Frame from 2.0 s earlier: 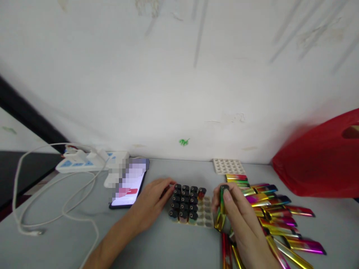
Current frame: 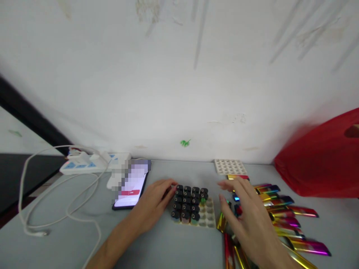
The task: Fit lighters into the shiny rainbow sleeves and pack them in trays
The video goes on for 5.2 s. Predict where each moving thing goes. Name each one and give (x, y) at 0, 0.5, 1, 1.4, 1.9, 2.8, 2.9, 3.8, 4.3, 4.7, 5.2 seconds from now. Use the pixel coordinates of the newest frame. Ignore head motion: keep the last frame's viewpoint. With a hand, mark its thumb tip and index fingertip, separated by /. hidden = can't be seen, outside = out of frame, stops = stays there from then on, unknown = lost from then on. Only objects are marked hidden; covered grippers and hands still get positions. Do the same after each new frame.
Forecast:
red-gold lighter: (229, 253) (229, 253) (225, 248) (226, 252) (221, 245) (220, 220) (225, 219) (231, 215) (229, 215) (226, 216) (215, 213)
right hand: (223, 197)/(219, 188) (228, 236)/(230, 209) (227, 264)/(229, 232) (224, 249)/(224, 226) (219, 254)/(221, 230) (217, 203)/(212, 225) (223, 199)/(225, 235) (229, 196)/(235, 233) (225, 201)/(232, 230) (224, 199)/(228, 230) (214, 210)/(208, 214)

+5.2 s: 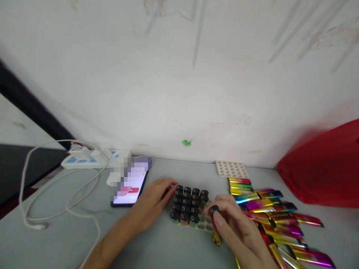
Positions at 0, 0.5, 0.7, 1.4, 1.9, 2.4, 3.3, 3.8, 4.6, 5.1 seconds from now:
red-gold lighter: (215, 217) (211, 208) (209, 212) (208, 210) (204, 207) stops
green-gold lighter: (217, 235) (217, 235) (217, 235) (217, 235) (217, 235) (221, 224) (217, 219) (221, 209) (228, 211) (233, 211)
right hand: (215, 214)/(208, 217) (215, 217)/(206, 206) (214, 220)/(208, 209) (213, 218)/(208, 207) (221, 210)/(217, 203) (212, 239)/(218, 210) (223, 230)/(212, 210) (220, 214)/(212, 200) (225, 197)/(222, 215) (227, 196)/(232, 223)

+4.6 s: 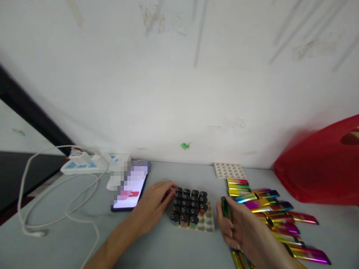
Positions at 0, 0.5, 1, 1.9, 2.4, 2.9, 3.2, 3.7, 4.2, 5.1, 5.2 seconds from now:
green-gold lighter: (226, 210) (230, 210) (234, 214) (232, 214) (233, 214) (232, 213) (230, 211) (212, 213) (208, 219) (204, 215) (204, 215)
right hand: (223, 197)/(221, 216) (225, 196)/(230, 223) (229, 202)/(237, 229) (227, 196)/(231, 227) (229, 200)/(236, 230) (228, 197)/(233, 227) (226, 195)/(223, 214) (211, 217)/(207, 209) (211, 225)/(206, 218) (228, 217)/(223, 215) (228, 233)/(222, 227)

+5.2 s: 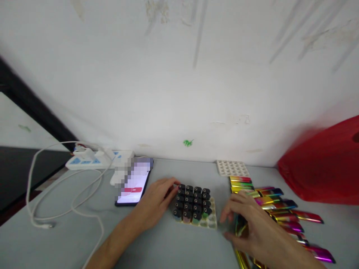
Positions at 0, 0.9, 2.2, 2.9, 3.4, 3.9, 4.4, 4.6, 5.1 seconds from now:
gold rainbow lighter: hidden (229, 212) (232, 208) (231, 210) (230, 207) (212, 226) (208, 224) (207, 217) (206, 217)
right hand: (230, 229)/(224, 223) (228, 214)/(221, 212) (231, 194)/(236, 226) (229, 198)/(235, 229) (227, 199)/(222, 212) (213, 228)/(207, 225) (211, 228)/(207, 221) (214, 223)/(210, 216) (222, 215)/(214, 210)

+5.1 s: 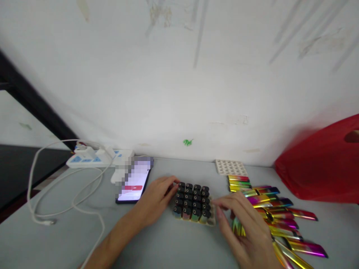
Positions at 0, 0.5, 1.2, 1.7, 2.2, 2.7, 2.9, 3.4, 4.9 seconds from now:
red-gold lighter: (238, 178) (239, 179) (219, 181) (217, 186) (217, 196) (219, 194) (225, 193) hidden (232, 208)
left hand: (179, 185)/(181, 190) (179, 185)/(181, 190) (179, 185)/(181, 190) (179, 185)/(181, 190) (180, 185)/(181, 190) (180, 185)/(182, 190) (179, 185)/(181, 190) (180, 185)/(182, 190) (194, 244)/(192, 177)
right hand: (221, 211)/(213, 207) (222, 199)/(232, 179) (216, 202)/(212, 183) (220, 201)/(211, 188) (219, 198)/(221, 195) (218, 197)/(218, 194) (226, 191)/(225, 190) unknown

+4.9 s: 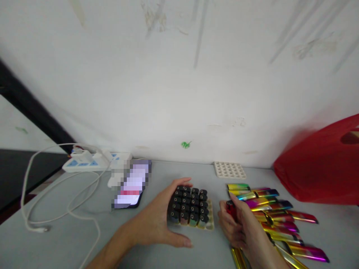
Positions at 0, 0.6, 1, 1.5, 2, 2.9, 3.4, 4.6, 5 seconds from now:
green-gold lighter: (203, 197) (203, 198) (202, 197) (202, 197) (203, 197) (202, 197) (201, 201) (205, 208) (205, 207)
red-gold lighter: (204, 204) (203, 204) (202, 204) (203, 204) (203, 203) (202, 204) (201, 208) (201, 213) (201, 213)
green-gold lighter: (204, 211) (203, 211) (202, 211) (202, 210) (203, 210) (202, 211) (200, 215) (197, 219) (197, 218)
gold rainbow lighter: (204, 219) (203, 219) (202, 219) (202, 219) (203, 219) (201, 219) (200, 224) (194, 225) (194, 225)
red-gold lighter: (231, 211) (229, 214) (224, 206) (218, 209) (215, 219) (212, 223) (209, 229) (201, 236) (201, 235)
silver-gold lighter: (237, 258) (237, 258) (237, 258) (237, 258) (237, 258) (221, 253) (227, 257) (238, 213) (230, 215)
left hand: (192, 251)/(190, 180) (188, 235)/(190, 193) (188, 233)/(191, 190) (185, 230)/(190, 188) (186, 244)/(190, 187) (186, 231)/(188, 182) (183, 232)/(188, 178) (194, 244)/(183, 173) (191, 224)/(180, 167)
right hand: (229, 194)/(230, 223) (227, 201)/(228, 226) (221, 201)/(214, 209) (217, 205)/(213, 211) (213, 223)/(209, 223) (221, 262)/(216, 231) outside/(217, 251) (232, 206)/(230, 225) (224, 213)/(221, 220)

